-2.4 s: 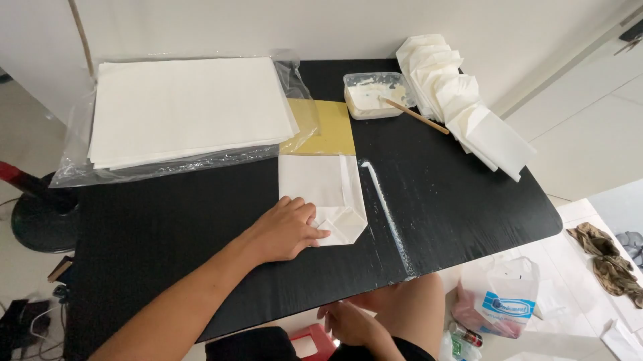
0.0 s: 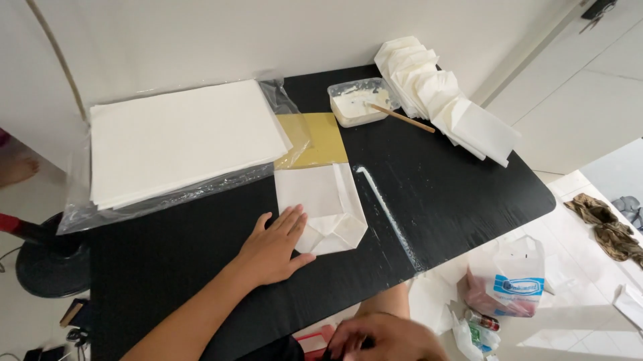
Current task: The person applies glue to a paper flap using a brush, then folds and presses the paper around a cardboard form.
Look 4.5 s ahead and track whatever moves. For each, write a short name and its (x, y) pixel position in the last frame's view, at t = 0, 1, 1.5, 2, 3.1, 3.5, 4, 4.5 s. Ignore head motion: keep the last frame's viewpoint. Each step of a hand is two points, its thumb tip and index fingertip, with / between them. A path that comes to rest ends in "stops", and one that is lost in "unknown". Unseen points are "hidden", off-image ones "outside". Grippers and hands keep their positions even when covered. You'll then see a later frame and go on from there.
wooden glue brush: (402, 117) (420, 93) (420, 143) (393, 198) (386, 197) (406, 187) (391, 197) (402, 196)
left hand: (314, 256)/(305, 214) (322, 282)/(316, 257) (322, 277)/(314, 276) (327, 278)/(320, 252) (329, 283)/(325, 241) stops
right hand: (352, 344)/(337, 334) (413, 99)/(409, 100) (432, 159)/(418, 164) (389, 221)/(382, 222) (386, 232)/(381, 237) (416, 224)/(410, 229) (394, 234)/(390, 239) (399, 217)/(401, 221)

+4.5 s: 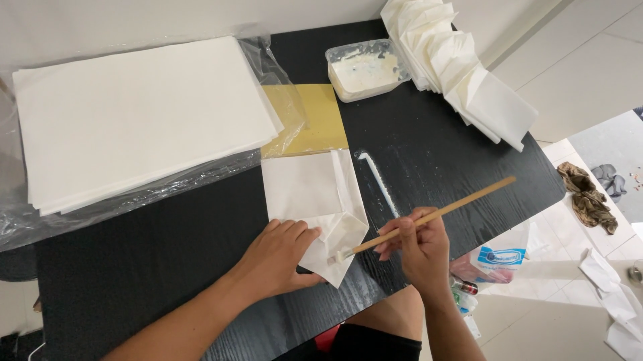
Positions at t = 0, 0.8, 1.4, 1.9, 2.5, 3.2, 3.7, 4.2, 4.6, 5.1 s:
wooden glue brush: (427, 218) (476, 260) (463, 258) (432, 268) (427, 259) (435, 246) (403, 246) (418, 249) (407, 265) (442, 271)
folded white paper bag: (313, 210) (314, 209) (315, 210) (314, 211) (313, 212) (313, 224) (310, 224) (310, 223) (309, 224) (307, 227)
left hand: (323, 281)/(318, 234) (324, 282)/(319, 234) (325, 288)/(321, 232) (326, 296)/(318, 223) (318, 243)/(315, 224) (308, 286)/(326, 228) (321, 301)/(324, 228) (321, 313)/(325, 229) (315, 321)/(323, 225) (314, 323)/(325, 225)
right hand: (405, 219)/(406, 222) (424, 250)/(421, 246) (434, 263)/(423, 259) (401, 274)/(390, 269) (398, 264)/(388, 266) (404, 253)/(395, 255) (383, 252)/(373, 257) (398, 257)/(386, 262) (384, 270)/(375, 271) (409, 281)/(399, 284)

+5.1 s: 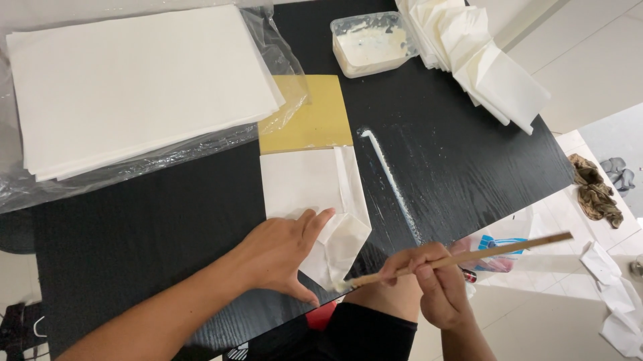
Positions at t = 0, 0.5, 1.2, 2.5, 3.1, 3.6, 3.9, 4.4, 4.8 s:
wooden glue brush: (454, 260) (422, 260) (431, 259) (448, 256) (468, 270) (471, 268) (503, 257) (458, 86) (414, 69)
folded white paper bag: (314, 212) (315, 212) (317, 213) (316, 217) (313, 220) (313, 221) (314, 221) (316, 225) (318, 225)
left hand: (319, 307)/(332, 209) (319, 308)/(332, 208) (318, 308)/(333, 213) (318, 311)/(333, 215) (317, 309)/(334, 217) (321, 314)/(335, 216) (332, 315)/(338, 220) (334, 298)/(338, 229) (330, 302)/(343, 235)
right hand: (419, 268)/(408, 271) (396, 266)/(383, 267) (404, 268)/(390, 270) (419, 269)/(408, 274) (428, 275)/(415, 278) (425, 268)/(415, 269) (460, 253)/(448, 255) (432, 74)/(432, 66) (399, 66)/(404, 53)

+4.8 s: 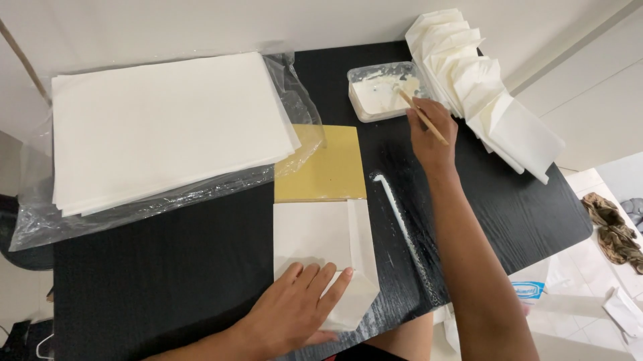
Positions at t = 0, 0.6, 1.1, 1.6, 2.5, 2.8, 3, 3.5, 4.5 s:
wooden glue brush: (423, 117) (416, 135) stops
folded white paper bag: (325, 263) (323, 258) (311, 261) (309, 259) (310, 282) (309, 285) (314, 287) (307, 345) (288, 264)
yellow cardboard form: (320, 180) (320, 180) (320, 180) (303, 205) (308, 216) (310, 213) (321, 211) (309, 301) (383, 288)
left hand: (334, 344)/(350, 275) (331, 320)/(338, 256) (309, 321)/(314, 267) (310, 295)/(302, 281) (318, 357)/(317, 319) (319, 355)/(318, 320) (311, 355)/(318, 322) outside/(277, 354) (296, 304)/(293, 296)
right hand: (409, 112)/(414, 100) (355, 325)/(365, 251) (324, 330)/(332, 270) (318, 300)/(323, 284) (331, 241)/(331, 216) (306, 173)/(330, 147) (324, 166)/(349, 157) (347, 261)/(349, 234) (434, 271)/(440, 277)

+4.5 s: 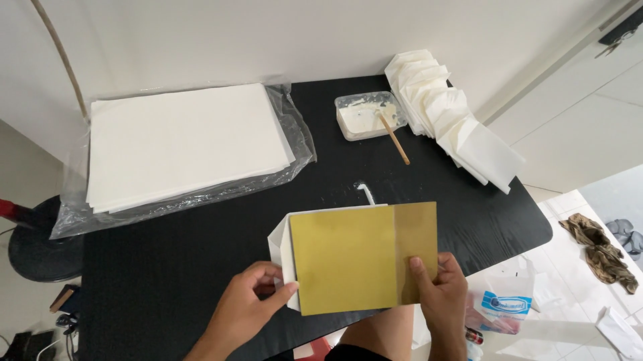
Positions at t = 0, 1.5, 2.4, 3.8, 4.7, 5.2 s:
folded white paper bag: (285, 251) (300, 265) (343, 272) (478, 154) (441, 132) (441, 132)
yellow cardboard form: (364, 258) (396, 258) (281, 230) stops
white paper sheet: (186, 143) (186, 143) (186, 143) (186, 143) (186, 143) (172, 133)
left hand: (292, 285)/(289, 280) (245, 274)/(247, 283) (275, 268)/(285, 263) (271, 273)/(273, 266) (194, 167)/(181, 168) (193, 171)/(192, 178)
right hand: (413, 257)/(419, 264) (447, 252)/(451, 265) (368, 230)/(336, 233) (473, 141)/(493, 152) (395, 203)/(406, 186) (366, 229)/(369, 208)

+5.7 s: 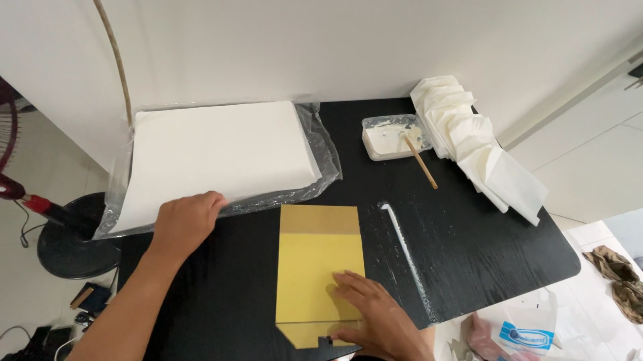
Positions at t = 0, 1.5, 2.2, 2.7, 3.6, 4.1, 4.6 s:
yellow cardboard form: (320, 273) (319, 249) (318, 251) (323, 242) stops
white paper sheet: (218, 163) (266, 285) (283, 286) (296, 283) (306, 279) stops
left hand: (221, 204)/(212, 210) (258, 308)/(242, 252) (260, 326)/(262, 238) (272, 307)/(269, 237) (279, 307)/(266, 240) (285, 310)/(265, 242) (287, 315)/(268, 244)
right hand: (333, 335)/(331, 292) (333, 319)/(340, 296) (338, 331)/(332, 294) (345, 321)/(345, 278) (360, 296)/(362, 299) (362, 289)/(363, 285) (367, 290)/(367, 285)

